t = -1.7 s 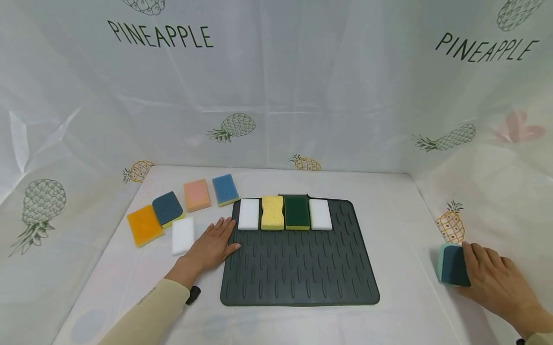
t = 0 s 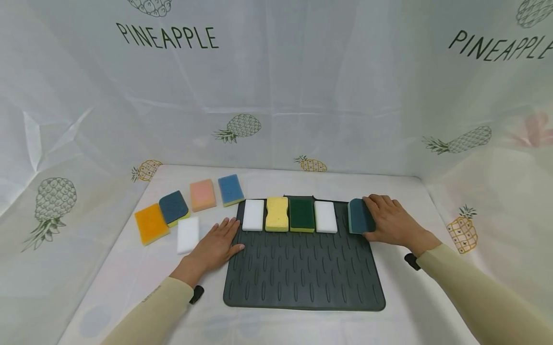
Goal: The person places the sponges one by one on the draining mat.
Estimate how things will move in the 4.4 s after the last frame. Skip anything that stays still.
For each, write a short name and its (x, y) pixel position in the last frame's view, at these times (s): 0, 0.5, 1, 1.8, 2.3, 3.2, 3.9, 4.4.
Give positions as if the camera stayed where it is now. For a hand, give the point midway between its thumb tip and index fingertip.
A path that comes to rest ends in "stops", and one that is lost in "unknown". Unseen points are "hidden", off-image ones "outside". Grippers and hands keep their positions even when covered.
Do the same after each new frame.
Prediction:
dark blue and teal sponge: (361, 217) (353, 217) stops
right hand: (369, 218) (360, 217) (356, 216) (354, 216) (359, 213) (375, 242) (372, 251) (371, 252)

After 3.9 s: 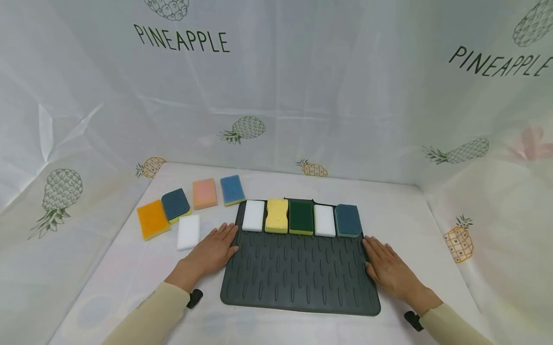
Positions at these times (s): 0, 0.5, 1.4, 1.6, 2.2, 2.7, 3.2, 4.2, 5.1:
light blue and yellow sponge: (232, 190) (232, 190) (232, 190) (232, 189) (232, 188) (231, 187) (221, 187) (240, 252) (247, 264)
left hand: (236, 240) (224, 203) (230, 189) (229, 186) (230, 190) (227, 191) (218, 190) (239, 253) (247, 266)

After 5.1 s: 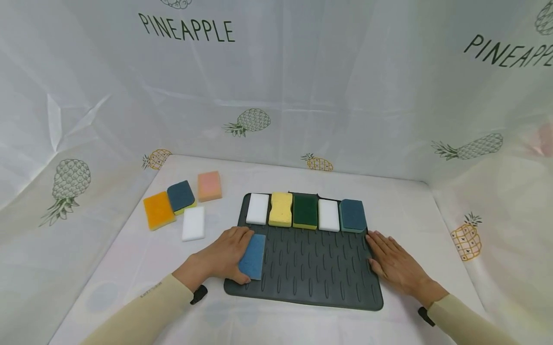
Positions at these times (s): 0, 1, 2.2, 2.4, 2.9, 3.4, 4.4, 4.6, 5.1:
pink sponge: (209, 186) (209, 186) (209, 186) (209, 186) (210, 186) (210, 186) (212, 184) (214, 184) (225, 184)
left hand: (251, 259) (250, 259) (211, 195) (206, 190) (205, 190) (204, 184) (204, 186) (206, 186) (220, 186)

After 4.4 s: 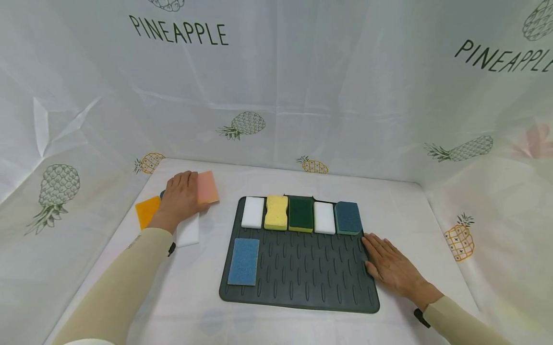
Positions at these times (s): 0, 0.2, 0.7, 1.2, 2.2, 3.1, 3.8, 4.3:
pink sponge: (206, 188) (208, 188) (219, 188) (241, 200) (274, 248) (272, 263) stops
left hand: (198, 190) (200, 190) (214, 190) (237, 204) (275, 252) (272, 266) stops

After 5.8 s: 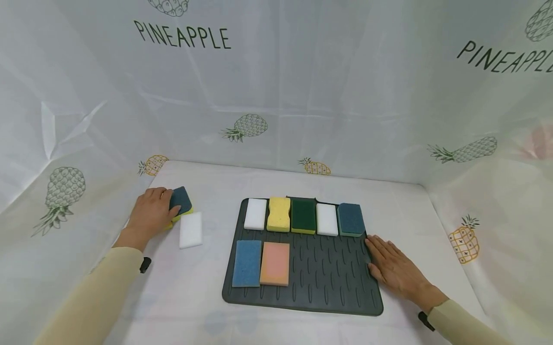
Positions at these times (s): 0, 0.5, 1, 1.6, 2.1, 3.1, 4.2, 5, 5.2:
dark blue and yellow sponge: (179, 203) (179, 202) (179, 201) (180, 201) (180, 197) (206, 192) (285, 234) (306, 261) (306, 262)
left hand: (170, 202) (170, 202) (170, 201) (171, 203) (172, 198) (198, 194) (283, 237) (307, 264) (307, 266)

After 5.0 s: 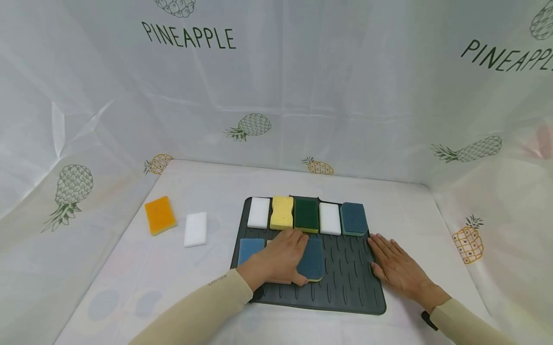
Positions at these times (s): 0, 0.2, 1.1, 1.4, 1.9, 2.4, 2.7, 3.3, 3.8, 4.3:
left hand: (310, 262) (310, 264) (308, 266) (309, 265) (312, 260) (302, 242) (277, 221) (191, 206) (155, 216) (151, 213)

